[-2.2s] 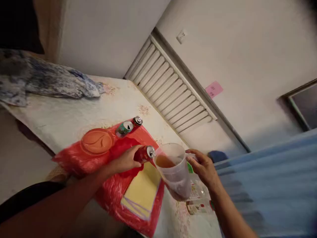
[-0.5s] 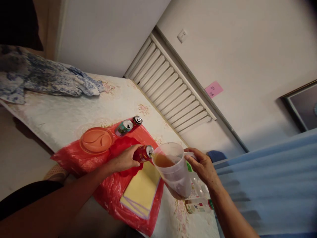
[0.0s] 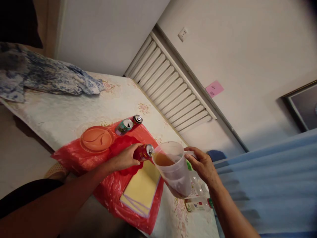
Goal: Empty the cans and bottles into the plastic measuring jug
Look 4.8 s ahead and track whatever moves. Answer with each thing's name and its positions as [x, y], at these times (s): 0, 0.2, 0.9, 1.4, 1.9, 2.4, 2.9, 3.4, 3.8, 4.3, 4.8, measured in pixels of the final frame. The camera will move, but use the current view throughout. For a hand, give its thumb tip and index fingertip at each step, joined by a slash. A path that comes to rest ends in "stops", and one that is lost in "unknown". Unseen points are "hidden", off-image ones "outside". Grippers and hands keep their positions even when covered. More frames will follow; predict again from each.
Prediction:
clear plastic measuring jug: [173, 169] [174, 169] [173, 169] [173, 169] [173, 169] [173, 169] [169, 170] [164, 154] [146, 142] stops
red can with silver top: [143, 153] [143, 153] [143, 152] [143, 153] [143, 153] [143, 153] [143, 152] [133, 135] [123, 129] [117, 136] [139, 174]
left hand: [138, 162]/[145, 147] [138, 162]/[145, 147] [138, 162]/[144, 148] [137, 162]/[144, 148] [137, 162]/[144, 148] [137, 161]/[144, 147] [137, 161]/[144, 147] [135, 144]/[133, 130] [127, 137]/[122, 124] [124, 144]/[118, 128] [143, 190]/[139, 164]
right hand: [185, 155]/[184, 152] [185, 155]/[184, 152] [185, 155]/[183, 152] [185, 155]/[183, 152] [184, 155]/[182, 152] [184, 155]/[182, 153] [184, 158]/[184, 155] [194, 149]/[194, 158] [169, 144]/[169, 153] [164, 147]/[160, 153] [152, 190]/[155, 170]

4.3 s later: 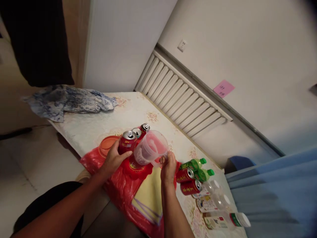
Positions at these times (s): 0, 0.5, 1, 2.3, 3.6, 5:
red can with silver top: [127, 143] [151, 184] [183, 221] [210, 204] [207, 200] [205, 199]
left hand: [132, 150]/[127, 136] [149, 192]/[145, 167] [172, 225]/[172, 194] [143, 188]/[143, 185] stops
right hand: [170, 151]/[166, 157] [156, 192]/[161, 173] [166, 221]/[169, 199] [199, 198]/[203, 197] [195, 200]/[201, 198] [196, 203]/[200, 200]

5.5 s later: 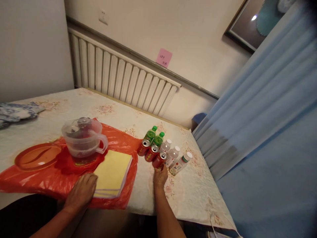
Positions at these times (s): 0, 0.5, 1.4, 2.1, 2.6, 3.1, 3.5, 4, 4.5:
red can with silver top: [159, 160] [157, 162] [115, 159] stops
dark red can with black rim: [85, 124] [85, 124] [85, 124] [84, 127] [118, 126] [122, 160] [113, 164] [110, 164] [103, 168]
left hand: [95, 181]/[97, 180] [95, 181]/[97, 182] [105, 184]/[111, 179] unknown
right hand: [157, 167]/[161, 163] [157, 169]/[161, 164] [127, 139]/[126, 139] [72, 119]/[78, 123] [113, 128]/[114, 118] [120, 163]/[119, 147] [100, 170]/[103, 150] [105, 158]/[106, 158] [97, 160]/[101, 160]

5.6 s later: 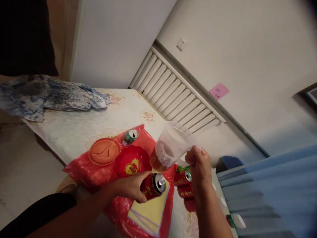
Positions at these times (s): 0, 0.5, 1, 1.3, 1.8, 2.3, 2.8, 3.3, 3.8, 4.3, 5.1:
clear plastic measuring jug: [170, 147] [189, 180] [184, 185] [182, 184] stops
dark red can with black rim: [153, 186] [152, 174] [151, 164] stops
right hand: [193, 145]/[197, 157] [212, 165]/[215, 178] [202, 173]/[200, 168] [197, 171]/[195, 167] [194, 170]/[193, 166] [193, 167]/[192, 164] stops

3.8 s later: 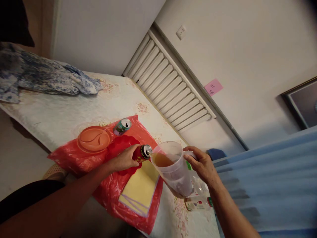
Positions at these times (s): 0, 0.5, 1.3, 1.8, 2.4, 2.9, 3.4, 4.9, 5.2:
clear plastic measuring jug: [173, 169] [173, 169] [173, 170] [173, 170] [173, 170] [171, 171] [169, 163] [144, 142] [144, 142]
dark red can with black rim: [142, 153] [142, 154] [142, 154] [142, 154] [142, 154] [142, 154] [142, 160] [155, 197] [159, 208]
left hand: [138, 163]/[143, 148] [139, 163]/[143, 149] [138, 164]/[143, 150] [138, 163]/[143, 149] [138, 164]/[143, 150] [137, 164]/[142, 150] [136, 172]/[144, 155] [154, 214]/[160, 189] [163, 233]/[166, 200]
right hand: [184, 155]/[183, 153] [184, 155]/[183, 152] [183, 155]/[182, 153] [183, 155]/[182, 153] [182, 155]/[181, 153] [181, 156]/[181, 154] [197, 150]/[193, 157] [158, 217]/[163, 193] unknown

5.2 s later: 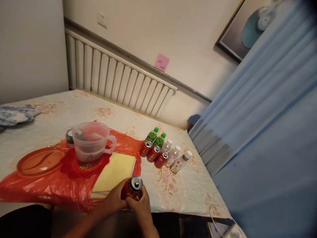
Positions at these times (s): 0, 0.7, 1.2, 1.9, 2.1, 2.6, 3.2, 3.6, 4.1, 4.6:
dark red can with black rim: [132, 188] [172, 172] [170, 169] stops
left hand: [134, 203]/[137, 179] [120, 175]/[121, 171] [119, 175]/[120, 171] [119, 175]/[120, 171] stops

